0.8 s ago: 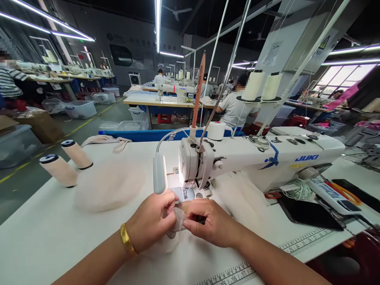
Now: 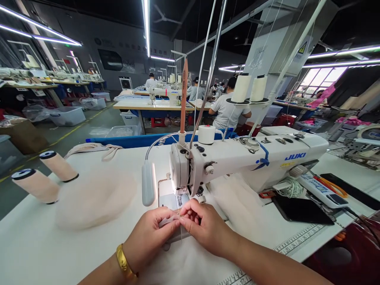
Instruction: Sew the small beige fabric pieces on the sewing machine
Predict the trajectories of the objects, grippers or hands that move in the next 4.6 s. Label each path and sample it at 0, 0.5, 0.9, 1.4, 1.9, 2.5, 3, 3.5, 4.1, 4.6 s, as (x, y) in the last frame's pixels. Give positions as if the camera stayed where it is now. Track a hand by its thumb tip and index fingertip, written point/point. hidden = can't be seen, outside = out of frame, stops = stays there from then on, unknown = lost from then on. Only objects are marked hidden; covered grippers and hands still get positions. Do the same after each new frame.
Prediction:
sheer beige fabric piece: (176, 249) (177, 250) (178, 251) (179, 246) (183, 234) (181, 225) (181, 221) (179, 217) (178, 223) (180, 216)
left hand: (183, 219)/(181, 229) (185, 220)/(178, 225) (185, 219)/(177, 228) (176, 217)/(175, 219) (176, 218)/(182, 225) (174, 211)/(180, 216) (180, 227)/(177, 229) (173, 215)/(173, 225) (170, 218)/(178, 222) (170, 215)/(181, 219)
right hand: (182, 219)/(182, 219) (184, 219)/(187, 225) (184, 219)/(187, 223) (188, 215)/(190, 218) (188, 214)/(188, 224) (190, 208)/(187, 217) (193, 216)/(186, 218) (190, 214)/(187, 223) (191, 221)/(192, 232) (191, 211)/(185, 216)

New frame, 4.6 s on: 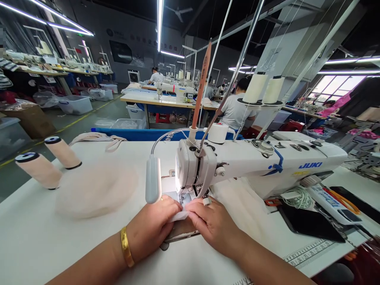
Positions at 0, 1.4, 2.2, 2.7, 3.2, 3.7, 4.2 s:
sheer beige fabric piece: (180, 215) (183, 218) (181, 214) (179, 208) (180, 206) (170, 220) (186, 217)
left hand: (171, 214)/(182, 219) (169, 221)/(178, 233) (170, 212)/(178, 222) unknown
right hand: (193, 211)/(187, 216) (200, 223)/(193, 231) (200, 219)/(189, 223) (200, 214)/(186, 214) (200, 213)/(184, 208) (198, 220)/(182, 221) (204, 212)/(197, 215)

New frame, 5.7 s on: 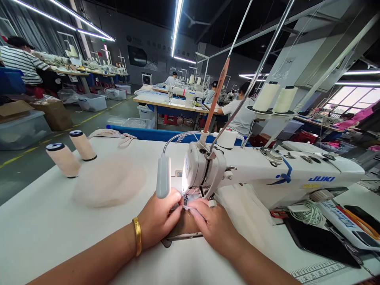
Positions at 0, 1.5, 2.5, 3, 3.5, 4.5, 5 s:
sheer beige fabric piece: (185, 206) (187, 210) (184, 202) (175, 202) hidden (107, 186) (125, 173)
left hand: (179, 206)/(180, 211) (181, 213)/(188, 221) (177, 199)/(180, 206) unknown
right hand: (194, 209)/(187, 211) (198, 214)/(194, 219) (198, 212)/(187, 208) (198, 212)/(187, 209) (163, 236)/(146, 218) (124, 165)/(131, 157) (203, 241)/(201, 234)

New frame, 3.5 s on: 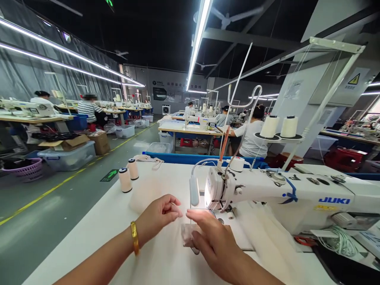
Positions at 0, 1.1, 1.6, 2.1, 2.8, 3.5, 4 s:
sheer beige fabric piece: hidden (155, 196) (168, 187) hidden hidden hidden hidden
sheer beige fabric piece: hidden hidden (254, 233) (219, 244) (213, 249) (208, 255) (211, 253)
right hand: (198, 232)/(187, 216) (162, 181)/(166, 175) (228, 248)/(225, 242) outside/(215, 280) (236, 239)/(229, 228) (209, 239)/(213, 232) (212, 234)/(214, 231)

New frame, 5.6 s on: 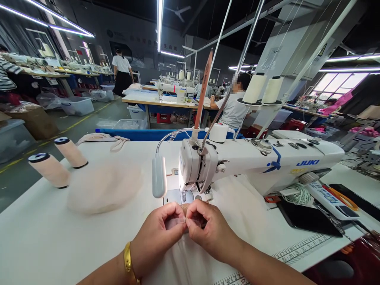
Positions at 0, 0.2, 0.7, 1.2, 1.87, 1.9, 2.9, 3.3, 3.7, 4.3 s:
left hand: (187, 223)/(181, 226) (187, 224)/(176, 228) (189, 216)/(181, 222) (191, 216)/(184, 221) (191, 218)/(179, 221) (191, 218)/(179, 222) (189, 215)/(180, 219) (185, 214)/(186, 213) (185, 212)/(186, 215) (186, 212)/(187, 219)
right hand: (190, 223)/(191, 225) (190, 223)/(191, 224) (186, 217)/(189, 220) (187, 215)/(190, 221) (188, 217)/(191, 225) (188, 217)/(191, 225) (189, 216)/(192, 222) (188, 215)/(192, 221) (187, 215)/(191, 222) (189, 214)/(181, 212)

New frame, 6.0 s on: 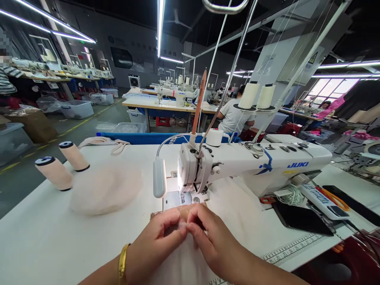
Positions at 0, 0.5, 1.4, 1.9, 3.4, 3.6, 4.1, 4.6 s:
sheer beige fabric piece: (185, 255) (187, 253) (189, 235) (190, 231) (188, 208) stops
left hand: (192, 230)/(179, 242) (180, 218)/(175, 227) (182, 211)/(186, 216) (179, 212)/(185, 211) (180, 212)/(183, 222) (177, 210)/(182, 217) (179, 205)/(179, 216) (177, 206)/(182, 214)
right hand: (190, 223)/(193, 230) (190, 213)/(188, 218) (193, 209)/(188, 215) (195, 207)/(187, 207) (199, 204)/(201, 216) (202, 205)/(193, 209) (195, 203)/(187, 204) (194, 204)/(187, 209)

